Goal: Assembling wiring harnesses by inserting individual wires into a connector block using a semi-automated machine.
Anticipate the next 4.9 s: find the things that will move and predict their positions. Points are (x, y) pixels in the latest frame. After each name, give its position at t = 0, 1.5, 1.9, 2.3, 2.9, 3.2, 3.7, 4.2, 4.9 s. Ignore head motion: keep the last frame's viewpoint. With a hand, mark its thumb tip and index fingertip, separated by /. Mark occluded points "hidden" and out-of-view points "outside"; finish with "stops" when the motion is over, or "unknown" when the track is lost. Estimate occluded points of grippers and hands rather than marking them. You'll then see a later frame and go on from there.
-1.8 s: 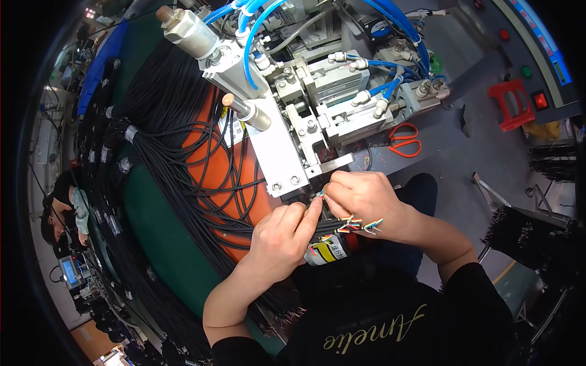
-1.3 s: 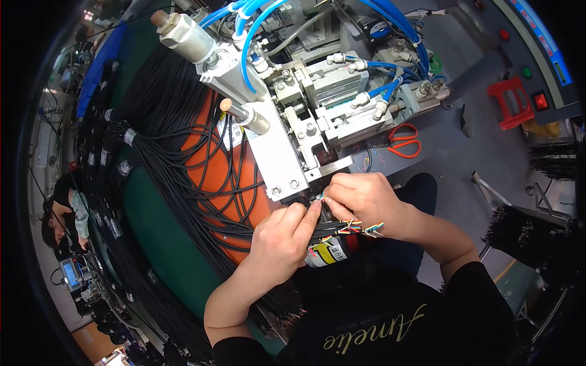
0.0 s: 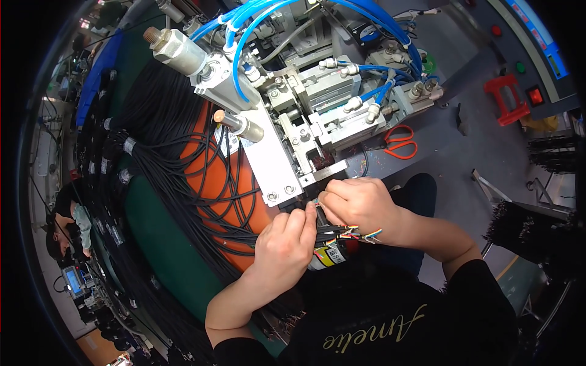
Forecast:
bunch of black cables with colored wire ends: (326, 232) (326, 231) (325, 228) (309, 229) (300, 240) (295, 239) (310, 240) (302, 238) (317, 234)
left hand: (305, 228)/(312, 205) (306, 227)/(313, 203) (306, 230)/(313, 202) (276, 233)/(278, 207) (304, 241)/(299, 218) (299, 235)/(305, 225) (308, 237)/(309, 217) (310, 232)/(308, 229) (299, 238)/(308, 209)
right hand: (326, 206)/(328, 201) (324, 204)/(328, 200) (325, 202)/(326, 195) (323, 198)/(326, 196) (316, 224)/(303, 217) (318, 226)/(308, 220) (312, 225)/(308, 205) (324, 212)/(307, 211) (326, 206)/(332, 205)

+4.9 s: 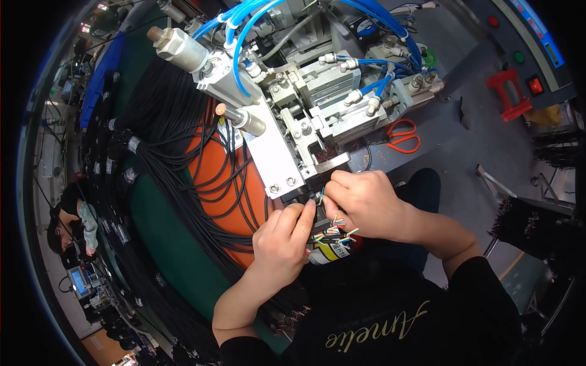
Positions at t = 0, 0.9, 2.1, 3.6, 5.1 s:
bunch of black cables with colored wire ends: (320, 229) (322, 230) (304, 219) (310, 230) (324, 226)
left hand: (303, 232)/(312, 203) (303, 238)/(318, 199) (281, 224)/(286, 199) (309, 234)/(308, 211) (305, 230)/(314, 198)
right hand: (329, 200)/(335, 199) (330, 198)/(330, 193) (324, 212)/(315, 196) (320, 217)/(310, 197) (330, 201)/(331, 194)

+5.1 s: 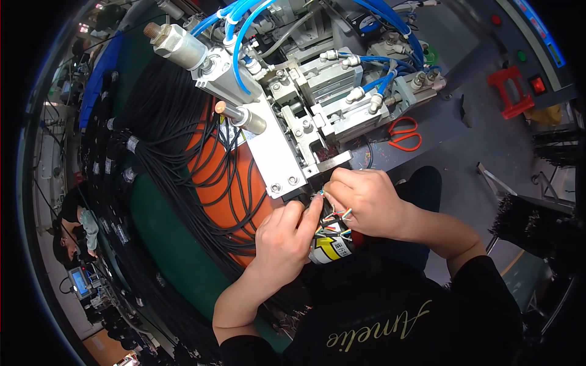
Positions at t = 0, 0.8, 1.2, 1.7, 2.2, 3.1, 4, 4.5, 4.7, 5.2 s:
bunch of black cables with colored wire ends: (325, 225) (327, 224) (305, 222) (313, 226) (323, 230) (303, 223) (319, 224) (328, 224) (327, 224) (298, 209)
left hand: (306, 229)/(315, 197) (310, 225)/(318, 197) (277, 229)/(288, 203) (301, 230)/(305, 208) (309, 232)/(318, 212) (314, 225)/(310, 212) (301, 230)/(313, 195) (309, 230)/(320, 194) (309, 230)/(320, 194) (273, 216)/(276, 195)
right hand: (332, 200)/(332, 193) (334, 198)/(333, 191) (332, 197)/(331, 188) (327, 200)/(318, 196) (325, 207)/(312, 201) (327, 202)/(311, 200) (334, 205)/(338, 199) (334, 207)/(340, 199) (329, 201)/(333, 195) (332, 194)/(333, 188)

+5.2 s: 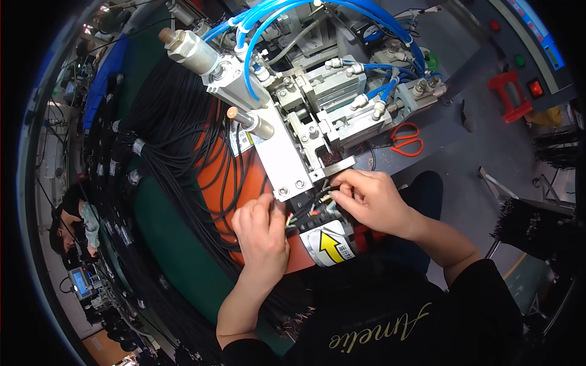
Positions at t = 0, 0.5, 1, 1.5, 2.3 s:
bunch of black cables with colored wire ends: (302, 212) (299, 223) (321, 227) (310, 222) (325, 226)
left hand: (277, 219)/(281, 198) (305, 227)/(303, 216) (321, 230)/(316, 214) (319, 229)/(314, 214) (310, 232)/(319, 200)
right hand: (336, 198)/(337, 192) (330, 210)/(318, 208) (324, 212)/(317, 198) (333, 205)/(318, 203) (336, 206)/(340, 199)

